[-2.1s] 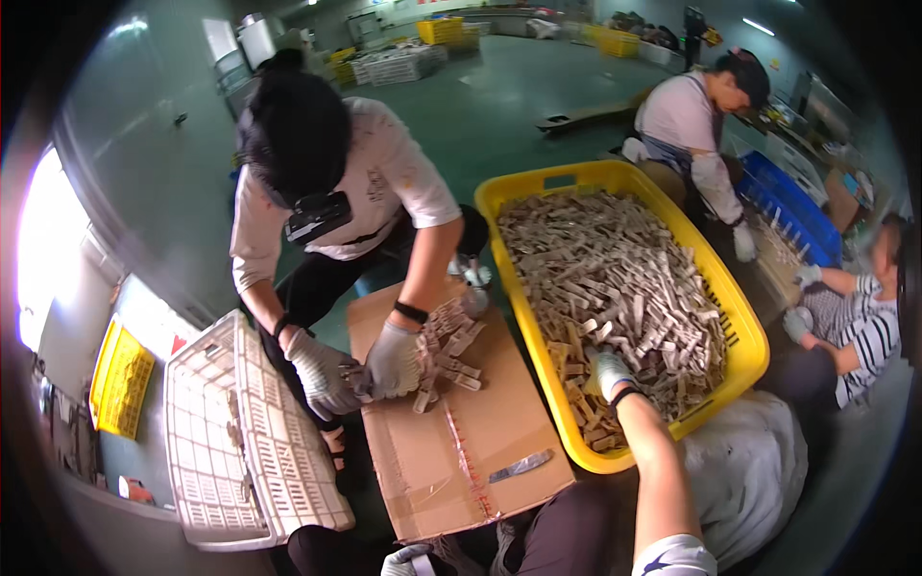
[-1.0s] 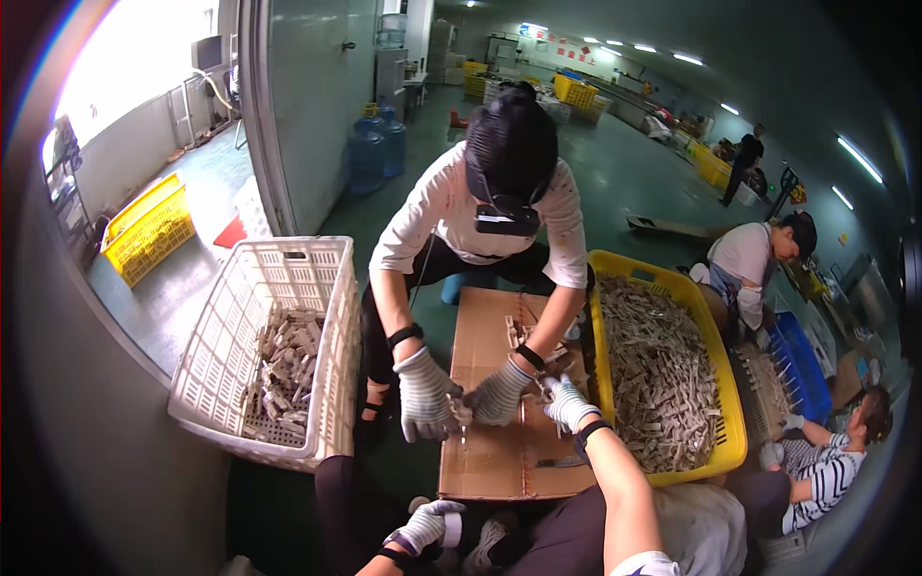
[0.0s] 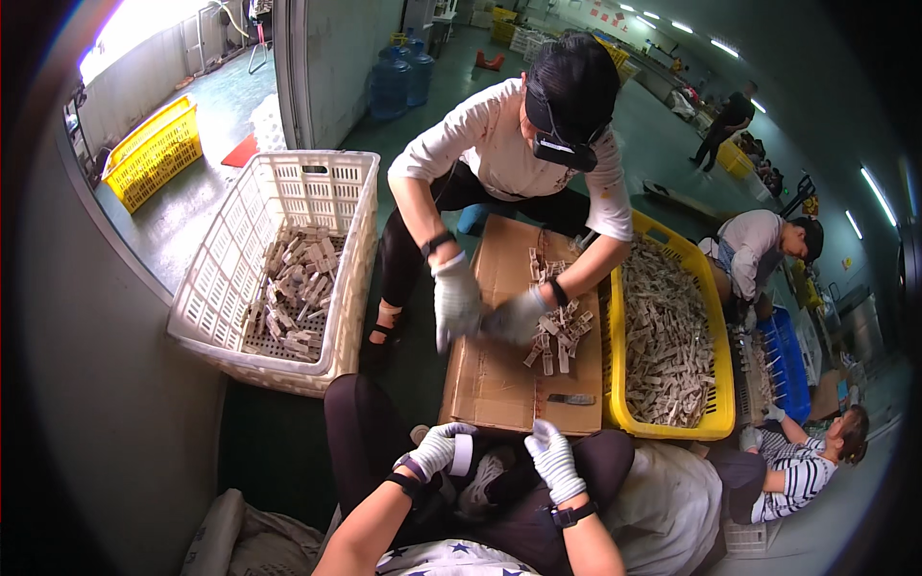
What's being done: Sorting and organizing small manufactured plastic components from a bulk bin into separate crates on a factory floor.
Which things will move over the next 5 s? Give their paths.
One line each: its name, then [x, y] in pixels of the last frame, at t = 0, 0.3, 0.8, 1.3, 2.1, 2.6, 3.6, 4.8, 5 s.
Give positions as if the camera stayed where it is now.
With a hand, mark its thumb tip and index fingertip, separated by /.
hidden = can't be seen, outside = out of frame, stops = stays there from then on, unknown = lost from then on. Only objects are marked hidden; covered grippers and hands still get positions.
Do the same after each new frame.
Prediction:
roll of tape: [460, 455] [463, 458] [462, 460] [464, 461] [465, 466] [473, 466] [520, 317] [530, 329] [484, 384]
flat metal blade: [571, 399] [567, 398] [550, 400] [511, 421] [540, 404] [557, 393] [566, 393] stops
left hand: [472, 443]/[477, 434] [476, 445]/[481, 438] [476, 447]/[480, 440] [475, 450]/[481, 442] [479, 455]/[485, 450] [478, 463]/[489, 442] [527, 293]/[511, 253] [493, 211]/[452, 202] [502, 222]/[450, 195]
right hand: [530, 441]/[537, 425] [579, 404]/[577, 390] [556, 412]/[559, 405] [526, 431]/[529, 427] [495, 431]/[499, 429] [563, 398]/[569, 383] [529, 330]/[516, 321] [527, 358]/[507, 344] [474, 401]/[463, 395]

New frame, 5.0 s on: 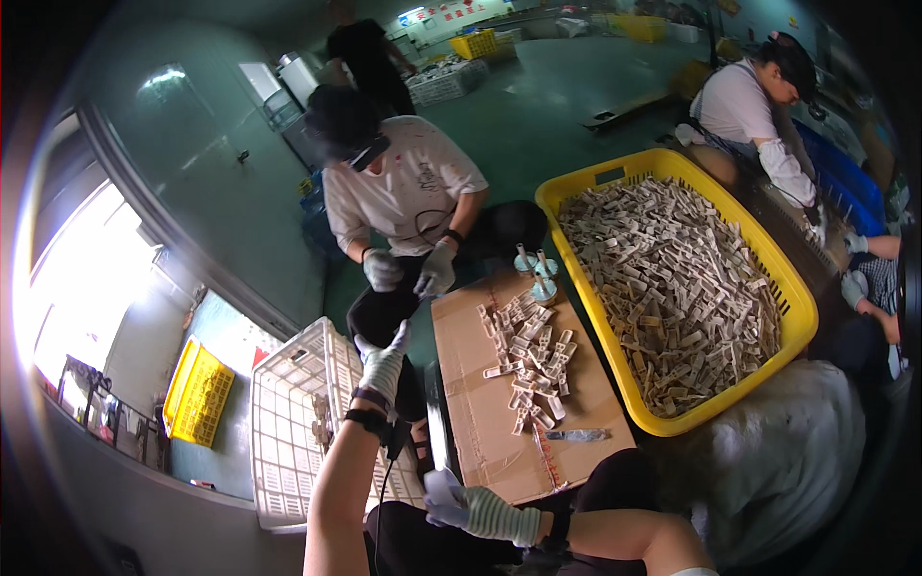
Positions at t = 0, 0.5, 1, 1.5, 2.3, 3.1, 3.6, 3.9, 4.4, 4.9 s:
roll of tape: [444, 492] [484, 534] [496, 528] [496, 528] hidden [505, 518] [498, 524] stops
left hand: [405, 328]/[357, 335] [446, 489]/[433, 481] [467, 520]/[462, 507] [461, 518]/[457, 515] [467, 532]/[464, 530] [464, 521]/[461, 513] [474, 515]/[468, 503] [473, 514]/[469, 501] [480, 511]/[476, 499] [478, 514]/[476, 504]
right hand: [433, 514]/[432, 507] [478, 532]/[476, 534] [488, 530]/[490, 527] [490, 528]/[492, 522] outside/[408, 533] [508, 534]/[514, 520] [497, 535]/[496, 532] [496, 534]/[495, 528] stops

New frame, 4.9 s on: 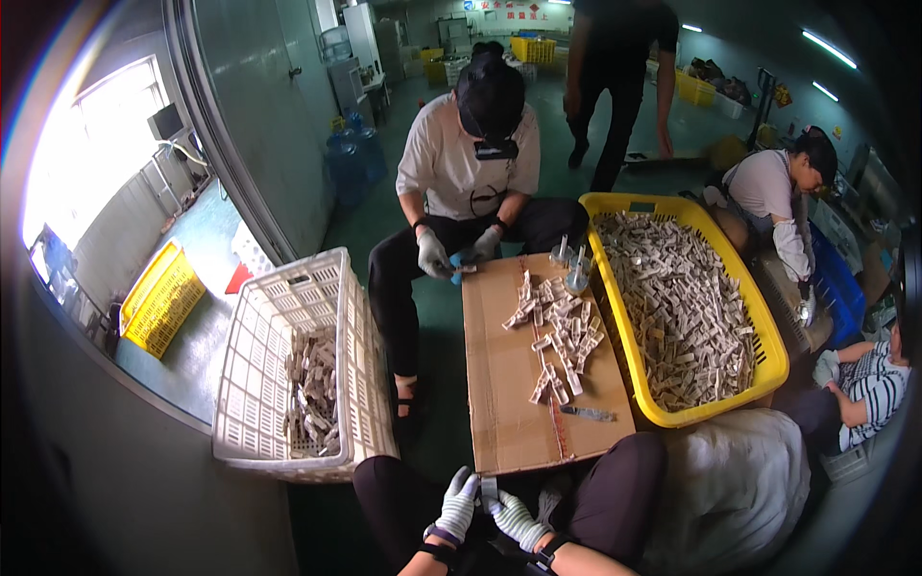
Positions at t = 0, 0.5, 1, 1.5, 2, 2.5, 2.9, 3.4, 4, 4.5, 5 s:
left hand: [477, 478]/[470, 470] [468, 476]/[473, 472] [458, 476]/[472, 475] [459, 475]/[474, 475] [465, 474]/[478, 476] [461, 475]/[476, 475] [462, 474]/[478, 475] [462, 474]/[478, 474] [464, 474]/[479, 476] [464, 474]/[481, 475] [465, 473]/[486, 481]

